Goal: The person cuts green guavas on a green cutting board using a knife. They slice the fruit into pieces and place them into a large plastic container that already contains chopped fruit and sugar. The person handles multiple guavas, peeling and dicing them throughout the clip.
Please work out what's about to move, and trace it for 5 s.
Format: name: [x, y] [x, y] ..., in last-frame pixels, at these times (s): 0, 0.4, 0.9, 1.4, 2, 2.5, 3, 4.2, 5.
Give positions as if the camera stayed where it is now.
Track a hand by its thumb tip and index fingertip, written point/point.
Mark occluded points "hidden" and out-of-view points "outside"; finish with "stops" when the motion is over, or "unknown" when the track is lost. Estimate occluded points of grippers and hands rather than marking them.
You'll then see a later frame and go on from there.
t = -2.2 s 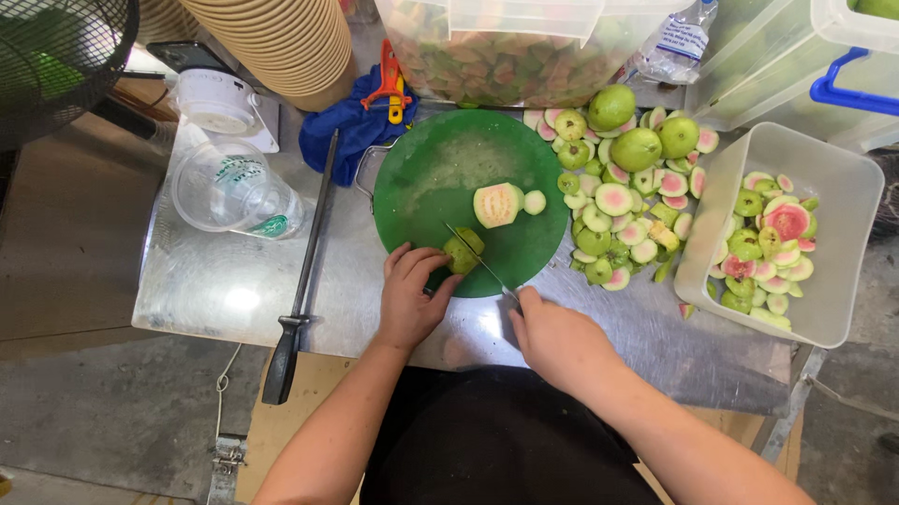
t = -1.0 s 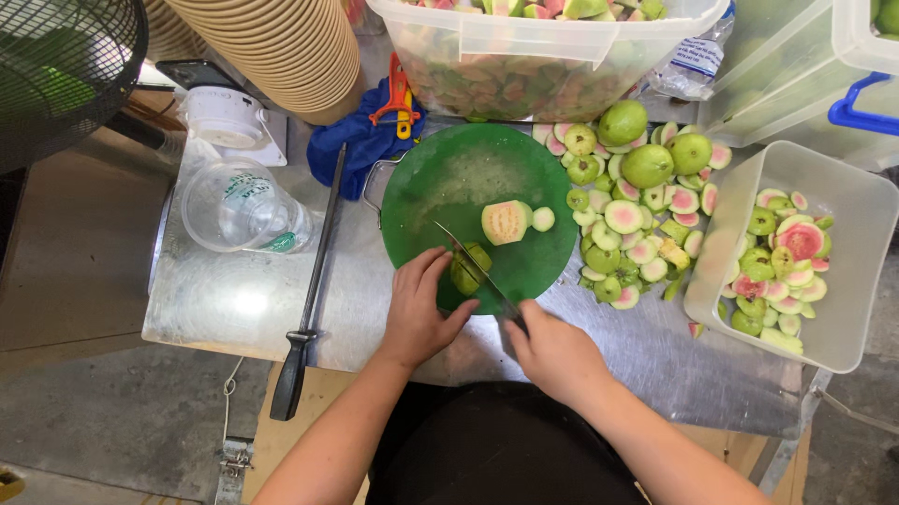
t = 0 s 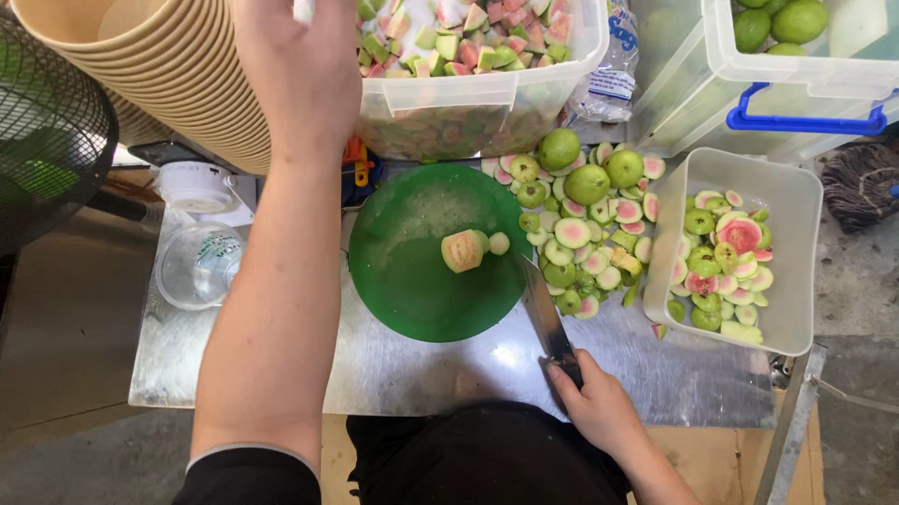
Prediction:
kitchen knife with black handle: [546, 320] [542, 312] [505, 288] [489, 318] [461, 291] [470, 310] [459, 299] [461, 298] [450, 318]
green guava half: [462, 251] [460, 253] [440, 316] [449, 294] [447, 293] [449, 293] [441, 284] stops
round guava end slice: [482, 241] [482, 241] [472, 237] [479, 217] stops
left hand: outside [469, 281]/[459, 228] [430, 290]/[415, 266] [457, 319]/[439, 292] [452, 316]/[437, 293] [447, 317]/[434, 295] [440, 312]/[430, 290] [413, 213]/[415, 195] [464, 235]/[463, 223]
right hand: [551, 370]/[562, 362] [545, 361]/[556, 352] [521, 329]/[530, 312] [511, 361]/[526, 348] [477, 331]/[495, 324] [496, 357]/[512, 347] [479, 342]/[496, 336] [481, 338]/[500, 331] [465, 355]/[481, 348]

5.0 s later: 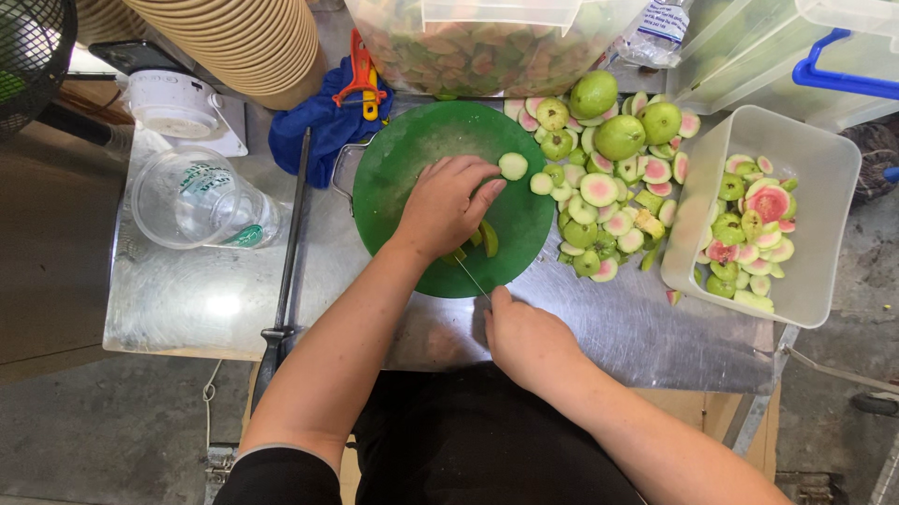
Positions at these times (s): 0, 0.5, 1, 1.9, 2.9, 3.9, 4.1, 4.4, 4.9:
kitchen knife with black handle: [472, 278] [468, 272] [468, 274] [469, 271] [556, 284] [546, 287] [527, 269] [510, 257] [512, 272]
green guava half: [475, 240] [475, 240] [475, 240] [475, 240] [475, 240] [495, 247] [486, 246] [482, 249] [474, 240]
small guava wedge: hidden hidden hidden [434, 260] [284, 12] hidden hidden hidden hidden
left hand: [499, 188]/[496, 175] [491, 188]/[492, 164] [490, 189]/[492, 167] [439, 262]/[434, 253] [363, 19]/[312, 18] [475, 259]/[497, 235] [480, 266]/[477, 234] [477, 272]/[469, 237] [476, 260]/[466, 243]
right hand: [487, 317]/[503, 311] [481, 314]/[497, 307] [475, 314]/[495, 306] [492, 319]/[508, 311] [556, 341]/[563, 344] [555, 334]/[567, 322] [542, 318]/[557, 307] [527, 305]/[542, 295] [530, 324]/[549, 322]

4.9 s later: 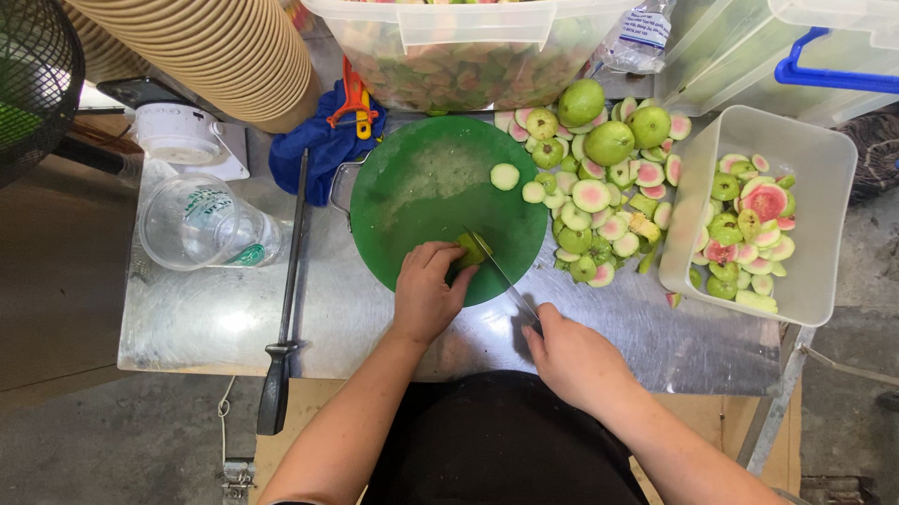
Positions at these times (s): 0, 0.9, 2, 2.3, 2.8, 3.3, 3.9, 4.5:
kitchen knife with black handle: [507, 281] [467, 236] [448, 235] [490, 244] [556, 285] [558, 292] [549, 286] [540, 288]
green guava half: [468, 251] [469, 250] [473, 245] [467, 247] [432, 198] hidden hidden hidden
left hand: [471, 271]/[461, 253] [467, 272]/[458, 256] [464, 275]/[459, 266] [480, 278]/[463, 235] [456, 186]/[449, 178] unknown
right hand: [526, 332]/[546, 329] [488, 289]/[505, 279] [478, 279]/[490, 272] [509, 299]/[525, 291] [560, 335]/[566, 329] [563, 345]/[571, 338] [555, 340]/[563, 328] [549, 333]/[562, 308]

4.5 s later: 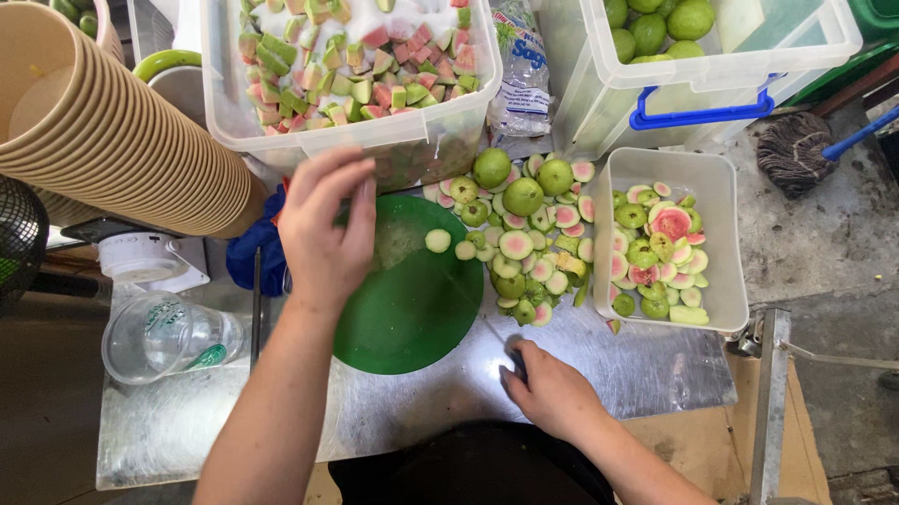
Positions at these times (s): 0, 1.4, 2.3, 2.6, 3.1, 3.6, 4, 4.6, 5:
kitchen knife with black handle: [492, 330] [432, 278] stops
pair of whole green guavas: hidden outside outside [442, 270] [467, 220] [477, 215] stops
left hand: [364, 181]/[359, 162] [371, 355]/[366, 341] [369, 330]/[363, 316] [372, 331]/[366, 320] [369, 334]/[364, 324] [366, 340]/[363, 329] [365, 355]/[363, 344] [369, 360]/[369, 353] [370, 349]/[367, 338]
right hand: [504, 374]/[514, 345] outside outside [433, 287]/[438, 231] [452, 242]/[452, 198] outside [606, 11]/outside outside outside

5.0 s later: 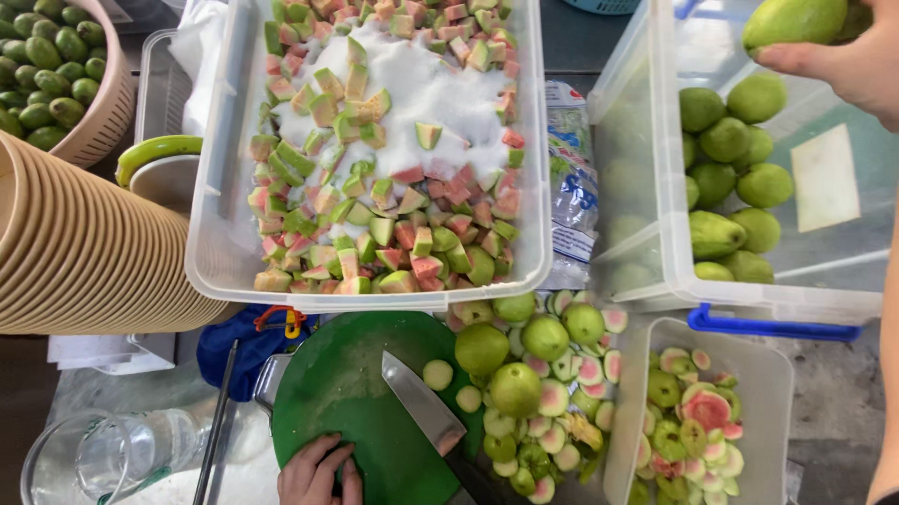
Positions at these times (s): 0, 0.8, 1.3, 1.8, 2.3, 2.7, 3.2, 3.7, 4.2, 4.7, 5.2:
pair of whole green guavas: [804, 21] [584, 404] stops
pair of whole green guavas: [744, 163] [744, 163] [744, 163] [732, 153] [729, 139] [866, 189] [542, 416] [534, 436] stops
elongated green guava: [715, 234] [715, 234] [715, 234] [715, 234] [715, 234] [715, 234] [715, 234] [715, 234] [715, 234] [712, 228] [735, 243]
left hand: [349, 462]/[348, 450] [347, 448]/[345, 435] [340, 453]/[340, 443] [339, 462]/[340, 453] [350, 460]/[350, 449] [351, 458]/[350, 446] [354, 450]/[352, 439] [353, 444]/[353, 433] [352, 450]/[350, 437] stops
right hand: [765, 71]/[799, 36] [613, 423]/[575, 369] [756, 164]/[770, 112] [697, 149]/[745, 112] [704, 133]/[755, 104] [790, 176]/[815, 127] [521, 409]/[557, 380] [640, 378]/[663, 353] [704, 258]/[715, 218] [705, 250]/[703, 203] [708, 222]/[711, 222]

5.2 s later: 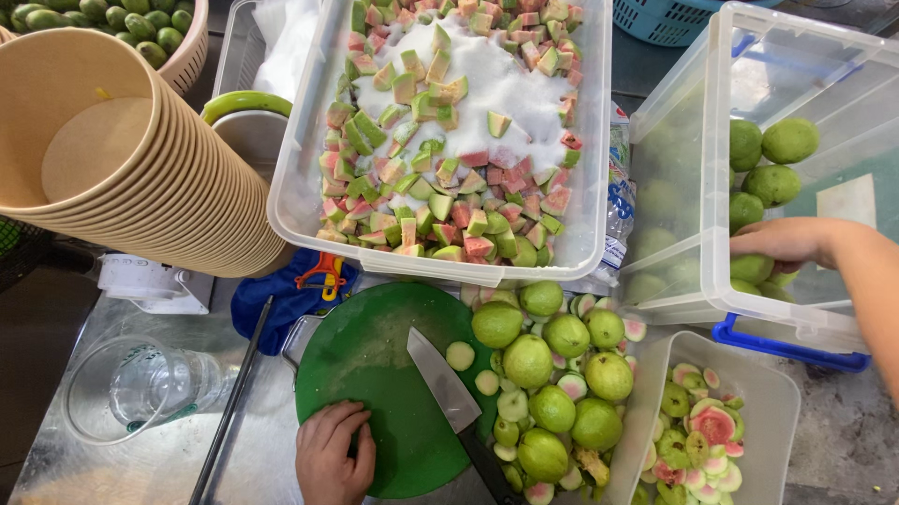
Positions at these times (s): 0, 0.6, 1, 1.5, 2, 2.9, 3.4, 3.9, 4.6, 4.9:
elongated green guava: [750, 264] [733, 263] [731, 268] [727, 254] [729, 250] outside [592, 376] [575, 468] outside outside
round green guava: hidden hidden hidden hidden hidden [893, 262] [568, 401] [570, 460] stops
left hand: [364, 429]/[364, 416] [365, 427]/[364, 415] [364, 427]/[364, 414] [367, 430]/[366, 416] [368, 431]/[367, 417] [370, 418]/[370, 407] [338, 491]/[331, 481] outside outside [416, 483]/[402, 418]
right hand: [722, 246]/[722, 248] [700, 234]/[684, 253] [702, 232]/[679, 265] [702, 226]/[676, 250] [698, 213]/[671, 244] outside [579, 328]/[630, 307] [570, 398]/[628, 368] [419, 480]/[438, 412] [459, 476]/[469, 416]

